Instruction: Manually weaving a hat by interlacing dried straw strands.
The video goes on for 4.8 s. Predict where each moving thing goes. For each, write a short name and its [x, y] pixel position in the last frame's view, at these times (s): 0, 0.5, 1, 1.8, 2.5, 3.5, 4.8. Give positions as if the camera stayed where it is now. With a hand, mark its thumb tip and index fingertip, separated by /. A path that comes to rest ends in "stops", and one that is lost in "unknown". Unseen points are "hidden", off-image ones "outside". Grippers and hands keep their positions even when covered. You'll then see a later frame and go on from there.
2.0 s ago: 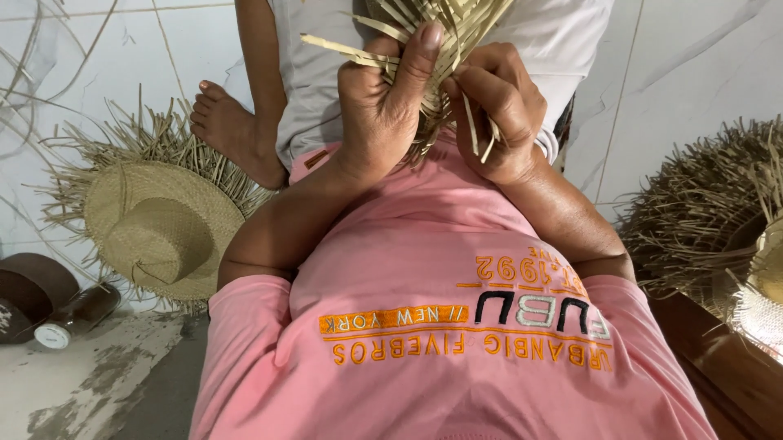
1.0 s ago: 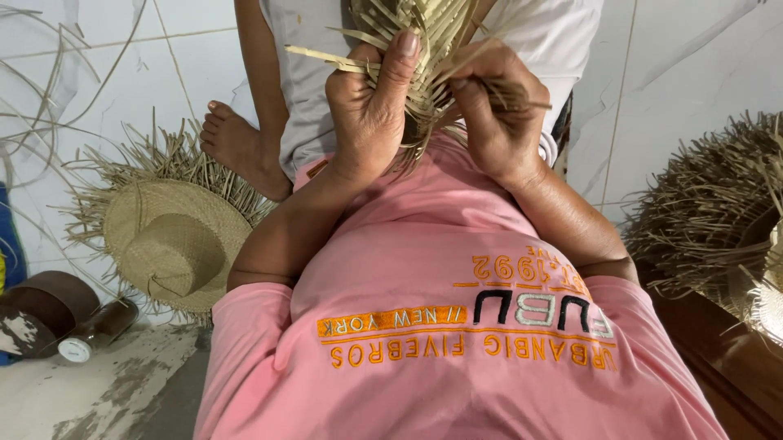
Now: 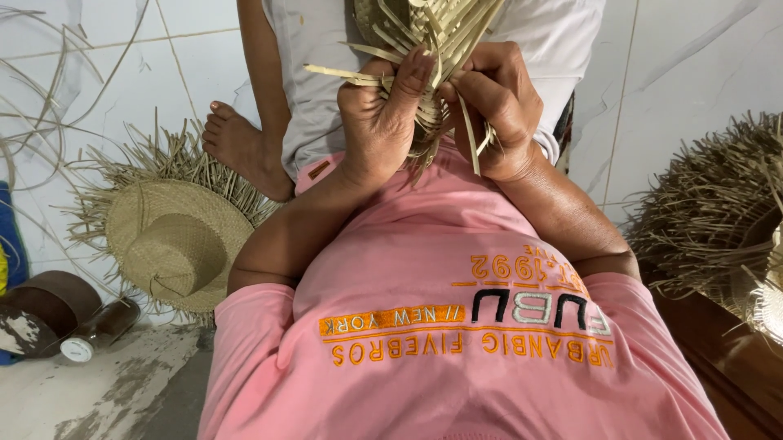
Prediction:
partly woven straw hat: [422, 43] [421, 40] [425, 37] [420, 40] [420, 37] [422, 37] [427, 15]
left hand: [429, 69]/[431, 73] [418, 64]/[425, 69] [423, 66]/[424, 80] [433, 76]/[426, 69] [396, 57]/[410, 55] [416, 64]/[423, 53] [426, 74]/[421, 70]
right hand: [441, 83]/[455, 82] [463, 64]/[472, 53] [427, 96]/[441, 91] [466, 58]/[473, 55] [439, 99]/[443, 85] [435, 84]/[440, 78] [451, 85]/[452, 75]

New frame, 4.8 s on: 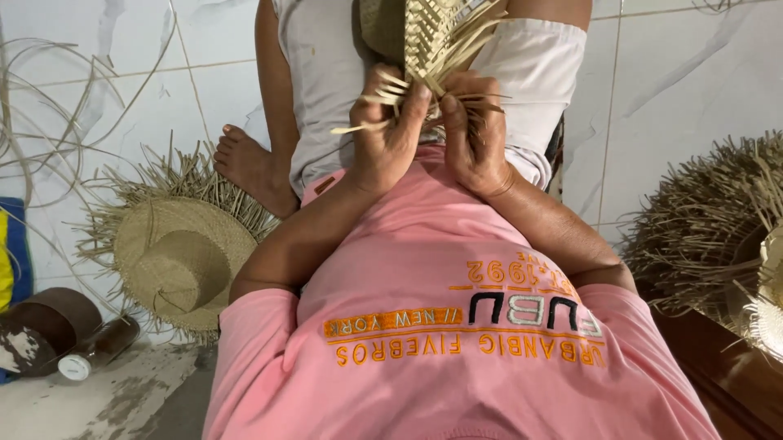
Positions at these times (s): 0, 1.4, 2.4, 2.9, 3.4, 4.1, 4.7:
partly woven straw hat: [426, 39] [422, 68] stops
left hand: [425, 91]/[420, 87] [429, 88]/[433, 79] [420, 82]/[422, 67] [424, 86]/[428, 78] [439, 92]/[424, 75] [420, 78]/[425, 81] [426, 77]/[430, 83]
right hand: [448, 101]/[449, 92] [435, 96]/[441, 95] [437, 106]/[440, 97] [437, 88]/[445, 87] [451, 81]/[456, 74] [432, 93]/[439, 94] [450, 81]/[455, 81]

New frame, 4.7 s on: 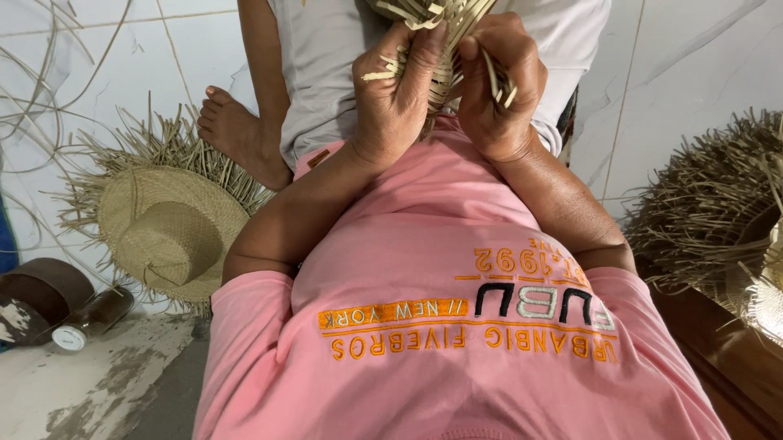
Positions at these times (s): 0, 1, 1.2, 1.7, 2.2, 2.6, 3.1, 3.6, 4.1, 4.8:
partly woven straw hat: [440, 27] outside [436, 4] [434, 8] [432, 12] [435, 15] [441, 11] [442, 14] [431, 24] [435, 19]
left hand: [441, 35]/[445, 42] [435, 23]/[441, 45] [441, 36]/[446, 48] [440, 34]/[448, 21] [429, 33]/[436, 29] [438, 38]/[442, 40] [455, 45]/[460, 33] [448, 37]/[458, 23] [432, 11]/[437, 5] [446, 34]/[451, 17]
right hand: [469, 40]/[476, 40] [457, 54]/[456, 44] [463, 44]/[458, 37] [485, 31]/[480, 30] [460, 58]/[462, 45] [458, 57]/[453, 47] [462, 42]/[472, 48] [478, 31]/[490, 28] [461, 49]/[467, 42] [463, 45]/[468, 44]

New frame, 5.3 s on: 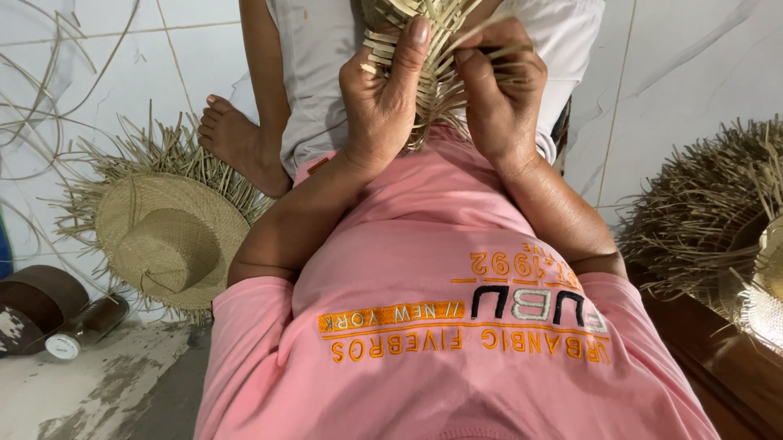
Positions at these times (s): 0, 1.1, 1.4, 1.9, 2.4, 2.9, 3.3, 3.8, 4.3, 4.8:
partly woven straw hat: [426, 39] [435, 31] [443, 24] [436, 24] [432, 23] outside [434, 28] [441, 44] stops
left hand: [424, 40]/[436, 45] [444, 55]/[437, 36] [443, 45]/[444, 52] [434, 53]/[437, 59] [435, 63]/[442, 78] [467, 87]/[460, 82] [426, 52]/[427, 40] [425, 56]/[439, 64] [437, 68]/[442, 68] [434, 66]/[440, 73]
right hand: [463, 53]/[460, 48] [462, 49]/[473, 40] [476, 80]/[475, 72] [457, 71]/[460, 73] [475, 67]/[477, 56] [477, 82]/[513, 51] [452, 57]/[459, 50] [463, 103]/[460, 91] [459, 93]/[462, 99] [469, 84]/[477, 82]

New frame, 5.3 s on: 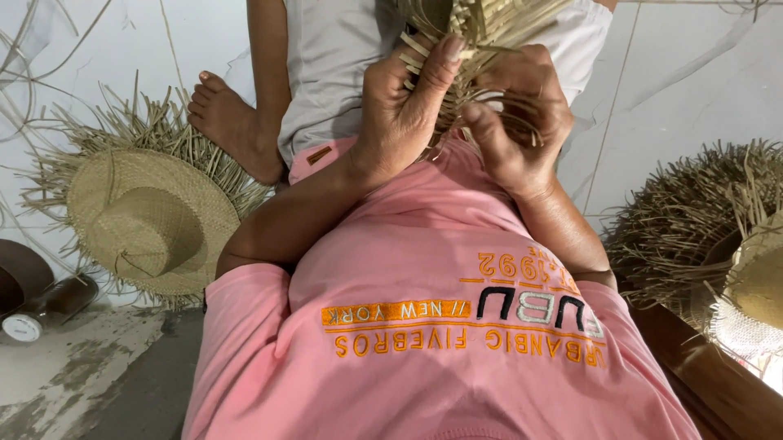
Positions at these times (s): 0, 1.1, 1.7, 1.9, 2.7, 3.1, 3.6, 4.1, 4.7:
left hand: [457, 58]/[468, 61] [461, 64]/[465, 66] [463, 69]/[470, 70] [468, 73]/[476, 64] [470, 63]/[462, 64] [463, 57]/[461, 60] [474, 68]/[479, 73] [453, 54]/[469, 78] [467, 63]/[472, 82]
right hand: [469, 100]/[487, 89] [495, 76]/[496, 72] [470, 87]/[487, 83] [488, 78]/[494, 82] [487, 77]/[496, 72] [472, 92]/[485, 87] [500, 76]/[509, 76] [494, 83]/[497, 82] [495, 75]/[508, 82]

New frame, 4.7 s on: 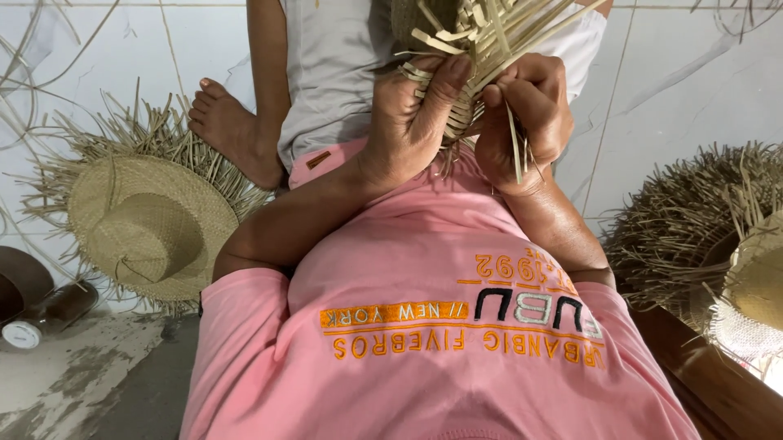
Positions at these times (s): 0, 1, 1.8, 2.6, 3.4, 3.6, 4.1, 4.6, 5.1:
partly woven straw hat: [465, 43] [461, 12] outside outside outside outside outside outside [563, 11]
left hand: [466, 67]/[470, 86] [456, 85]/[460, 83] [459, 96]/[462, 85] [452, 48]/outside [467, 108]/[464, 22] [470, 116]/[472, 24] [467, 115]/[475, 31] [425, 57]/[394, 6] [391, 34]/outside
right hand: [493, 79]/[506, 86] [479, 117]/[478, 101] [484, 95]/[483, 92] [438, 146]/[443, 129] [442, 118]/[442, 93] [442, 117]/[443, 95] [450, 113]/[449, 95] [457, 106]/[469, 94] [655, 93]/[668, 83]

